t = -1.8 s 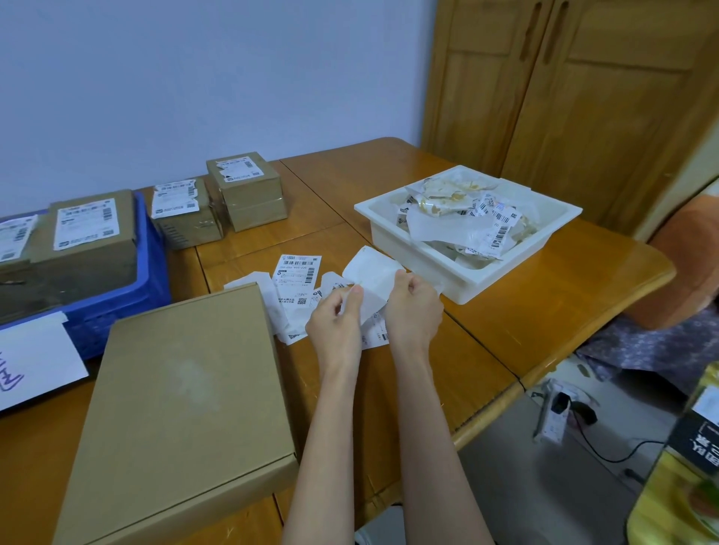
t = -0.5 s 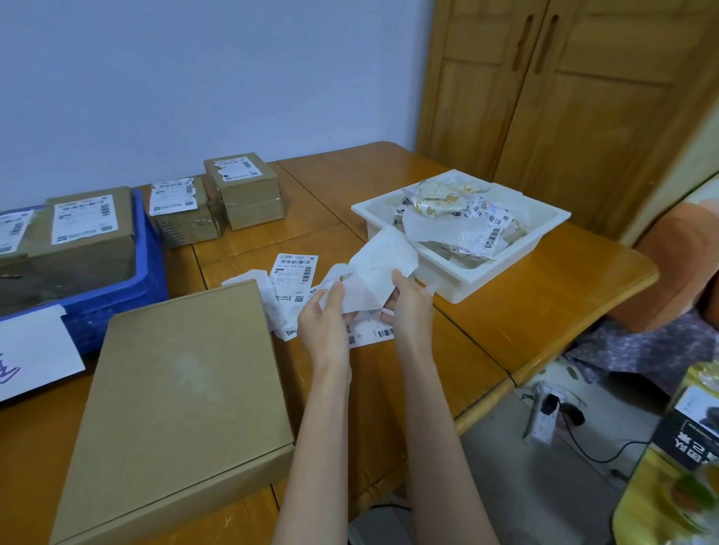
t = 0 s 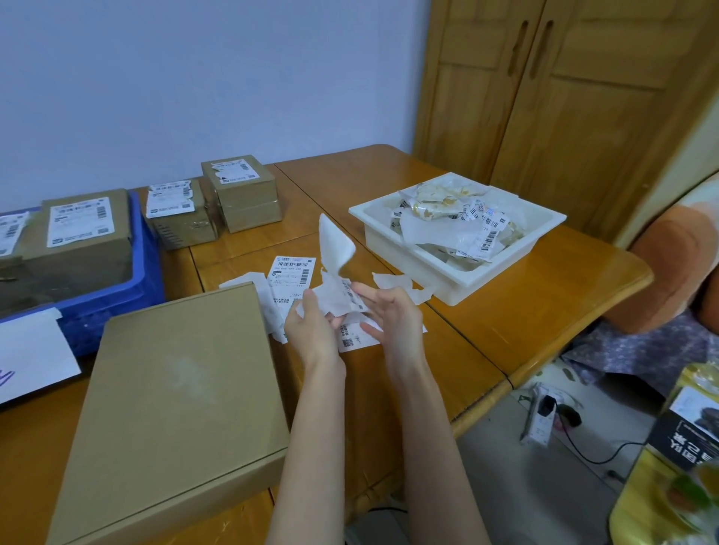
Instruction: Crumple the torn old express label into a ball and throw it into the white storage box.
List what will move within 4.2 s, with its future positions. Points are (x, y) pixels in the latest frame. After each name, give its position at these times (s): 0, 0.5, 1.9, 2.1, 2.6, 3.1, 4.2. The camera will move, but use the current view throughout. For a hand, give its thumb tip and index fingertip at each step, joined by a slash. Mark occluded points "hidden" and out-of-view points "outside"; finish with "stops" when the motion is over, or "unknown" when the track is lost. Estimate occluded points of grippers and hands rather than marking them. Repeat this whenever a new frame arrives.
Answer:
white printed shipping label: (337, 258) (357, 273) (364, 276) (361, 280) (363, 286) (368, 281) (364, 289)
left hand: (310, 291)/(320, 286) (320, 276)/(329, 288) (326, 289)/(334, 291) (325, 287)/(334, 294) (351, 296)/(353, 306) (347, 294)/(342, 312) (337, 288)/(338, 289)
right hand: (363, 286)/(347, 284) (359, 301)/(355, 305) (386, 284)/(359, 309) (362, 291)/(355, 300) (381, 286)/(372, 302) (355, 286)/(356, 298) (366, 282)/(362, 299)

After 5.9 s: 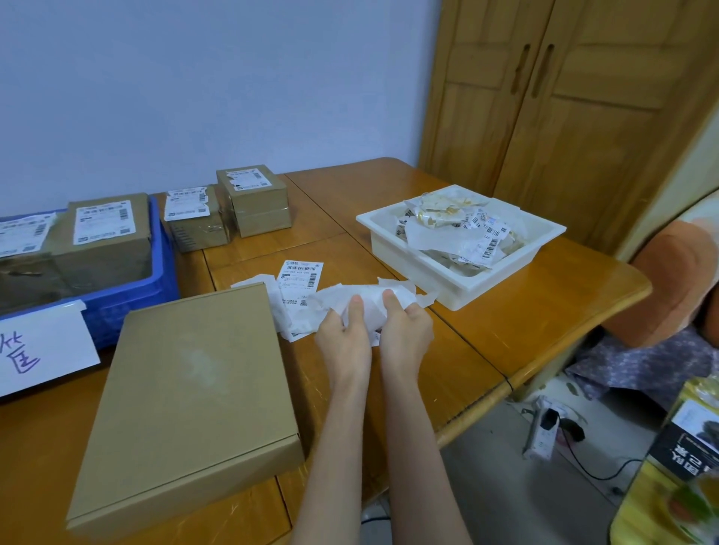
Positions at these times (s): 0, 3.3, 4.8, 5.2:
white printed shipping label: (371, 300) (351, 308) (372, 290) (365, 289)
translucent white label backing paper: (340, 300) (308, 319) (340, 305) (326, 306)
left hand: (350, 294)/(358, 305) (317, 313)/(301, 315) (366, 314)/(351, 300) (349, 313)/(327, 296)
right hand: (388, 290)/(387, 318) (371, 304)/(366, 312) (399, 306)/(373, 303) (406, 276)/(369, 301)

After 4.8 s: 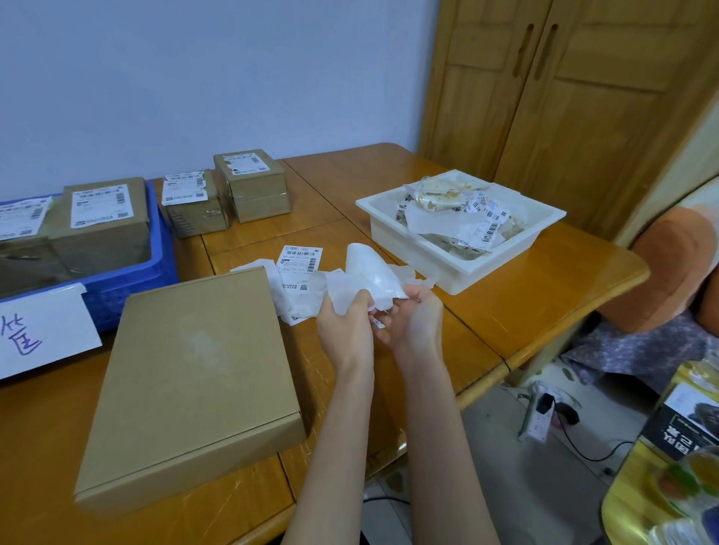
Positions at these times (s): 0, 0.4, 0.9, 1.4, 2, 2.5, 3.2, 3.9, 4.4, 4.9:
white printed shipping label: (372, 273) (365, 272) (365, 267) (358, 267) (374, 272) (381, 279) (384, 282) (387, 282) (372, 278) (378, 275)
translucent white label backing paper: (340, 289) (326, 289) (316, 278) (316, 276) (330, 285) (334, 285) (333, 299) (346, 288) (346, 283) (342, 280)
left hand: (366, 297)/(351, 283) (349, 296)/(326, 279) (330, 281)/(325, 275) (332, 284)/(334, 278) (339, 275)/(334, 274) (347, 280)/(340, 294) (348, 284)/(341, 290) (356, 291)/(339, 274) (371, 303)/(344, 292) (360, 294)/(347, 302)
right hand: (399, 289)/(373, 286) (406, 259)/(369, 285) (384, 267)/(373, 274) (356, 274)/(353, 292) (370, 283)/(364, 292) (376, 287)/(373, 306) (379, 293)/(370, 305) (385, 294)/(385, 301) (375, 292)/(390, 290) (364, 287)/(396, 285)

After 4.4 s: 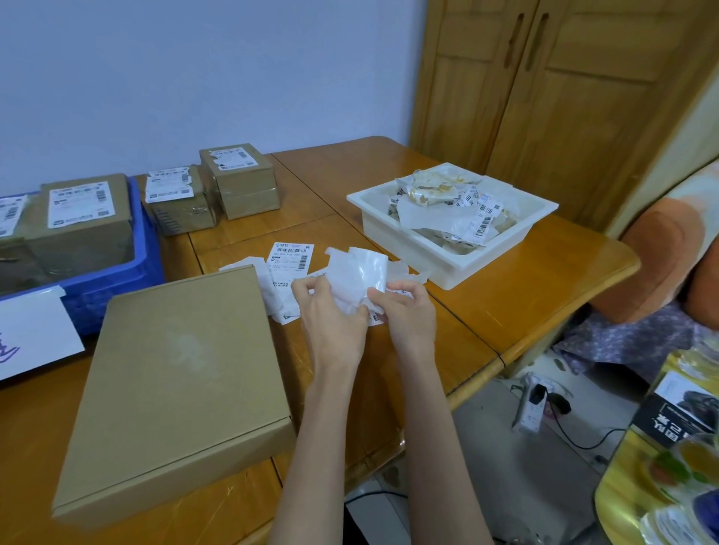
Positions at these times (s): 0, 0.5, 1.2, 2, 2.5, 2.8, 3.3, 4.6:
white printed shipping label: (365, 274) (371, 272) (367, 266) (362, 261) (381, 270) (384, 268) (380, 272) (384, 267)
translucent white label backing paper: (338, 280) (334, 277) (302, 290) (313, 291) (329, 280) (333, 275) (320, 277) (346, 281)
left hand: (364, 300)/(336, 290) (353, 292)/(339, 300) (331, 296)/(317, 289) (343, 295)/(322, 284) (343, 276)/(338, 268) (346, 273)/(324, 264) (342, 277)/(332, 271) (370, 273)/(363, 281)
right hand: (368, 289)/(383, 286) (357, 284)/(389, 281) (335, 289)/(367, 284) (343, 292)/(352, 285) (373, 288)/(365, 281) (377, 289)/(368, 288) (382, 289)/(376, 269) (385, 291)/(380, 269)

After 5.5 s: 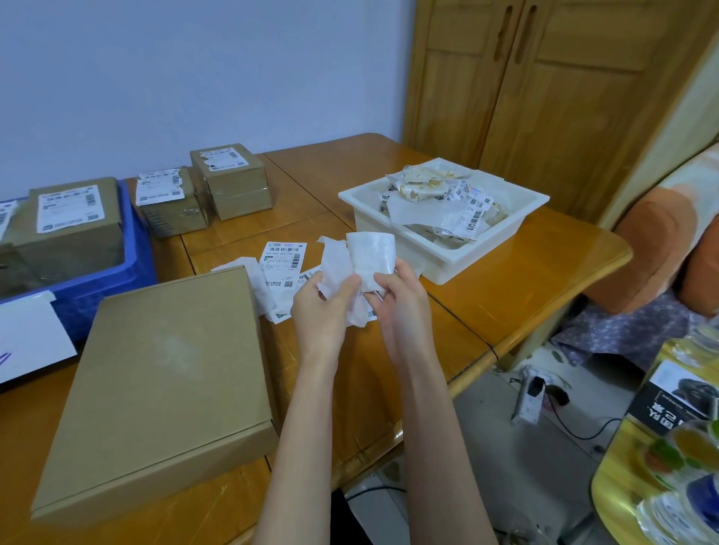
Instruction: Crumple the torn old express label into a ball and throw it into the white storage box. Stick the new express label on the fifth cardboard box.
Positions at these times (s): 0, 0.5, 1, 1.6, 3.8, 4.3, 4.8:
white printed shipping label: (372, 260) (367, 263) (381, 264) (402, 259) (418, 240) (294, 260) (126, 288)
translucent white label backing paper: (336, 267) (337, 276) (312, 280) (268, 274) (434, 197) stops
left hand: (356, 272)/(350, 267) (344, 281)/(337, 299) (317, 281)/(322, 283) (301, 267)/(279, 266) (423, 260)/(436, 231) unknown
right hand: (372, 282)/(366, 259) (369, 287)/(362, 261) (384, 282)/(385, 258) (401, 274)/(397, 265) (408, 248)/(398, 234) unknown

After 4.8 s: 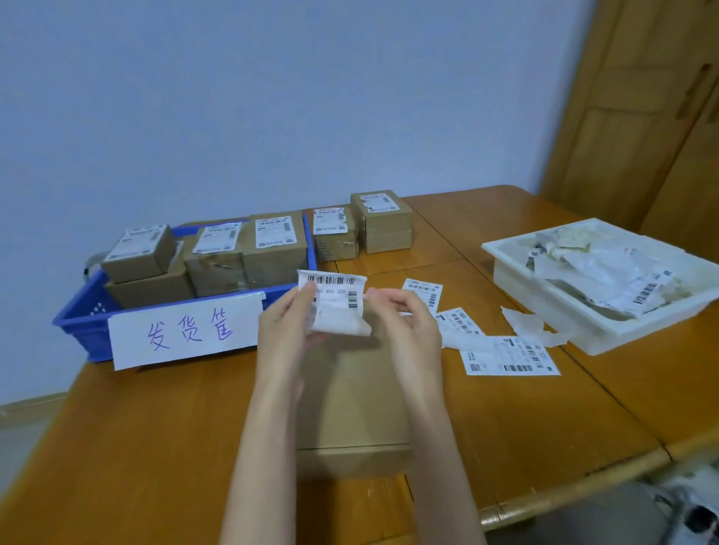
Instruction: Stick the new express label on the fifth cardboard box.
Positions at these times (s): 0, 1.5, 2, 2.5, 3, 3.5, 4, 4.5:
white printed shipping label: (335, 302) (336, 335) (339, 341) (339, 344) stops
left hand: (313, 284)/(330, 290) (320, 311)/(314, 323) (336, 339)/(319, 328) (332, 341)/(296, 290) (331, 346)/(306, 310) (332, 346)/(304, 310) (325, 331)/(278, 277) (323, 316)/(298, 276)
right hand: (370, 286)/(369, 292) (350, 322)/(354, 327) (343, 333)/(362, 338) (344, 337)/(360, 337) (332, 343)/(366, 306) (337, 342)/(362, 304) (337, 341)/(391, 289) (355, 317)/(383, 302)

